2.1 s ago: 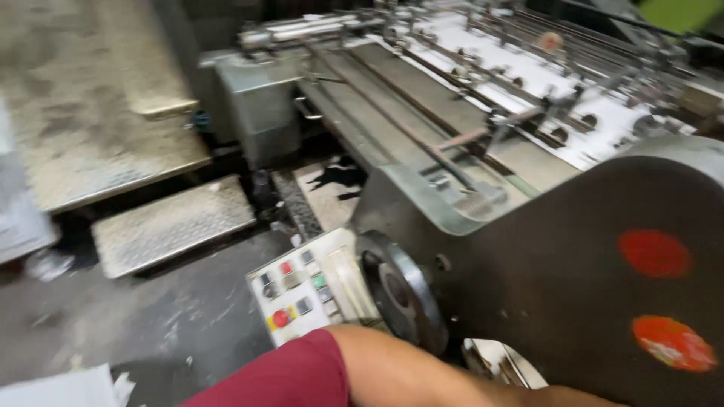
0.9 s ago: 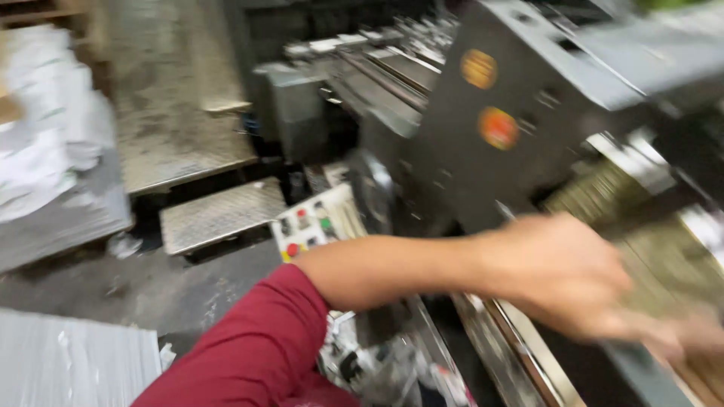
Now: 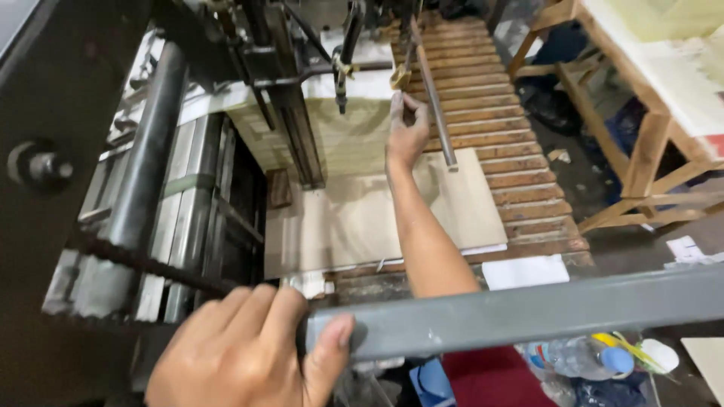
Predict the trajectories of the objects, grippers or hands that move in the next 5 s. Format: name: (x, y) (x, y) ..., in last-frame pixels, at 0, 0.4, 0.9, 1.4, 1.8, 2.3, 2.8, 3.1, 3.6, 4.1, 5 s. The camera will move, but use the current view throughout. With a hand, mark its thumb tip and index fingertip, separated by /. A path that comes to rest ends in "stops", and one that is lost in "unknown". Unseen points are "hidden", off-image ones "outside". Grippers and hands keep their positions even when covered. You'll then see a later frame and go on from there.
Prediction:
left hand: (337, 319)/(292, 315) (316, 330)/(276, 315) (322, 318)/(278, 321) (321, 317)/(277, 320) (323, 317)/(276, 324) (321, 319)/(273, 327) (320, 319)/(273, 325) (325, 322)/(277, 331) (329, 325)/(276, 329) (332, 331)/(280, 328) (331, 327)/(281, 319)

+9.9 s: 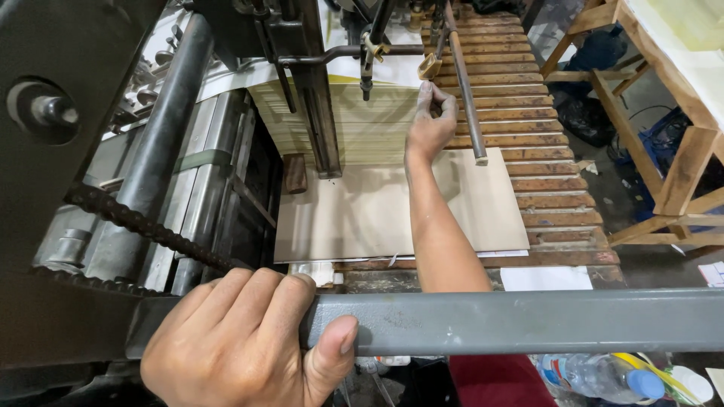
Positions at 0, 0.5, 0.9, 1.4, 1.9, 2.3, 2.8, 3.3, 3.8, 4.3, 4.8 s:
left hand: (356, 307)/(299, 295) (352, 314)/(300, 287) (325, 316)/(289, 285) (315, 318)/(285, 287) (315, 316)/(286, 286) (326, 317)/(289, 285) (356, 317)/(296, 301) stops

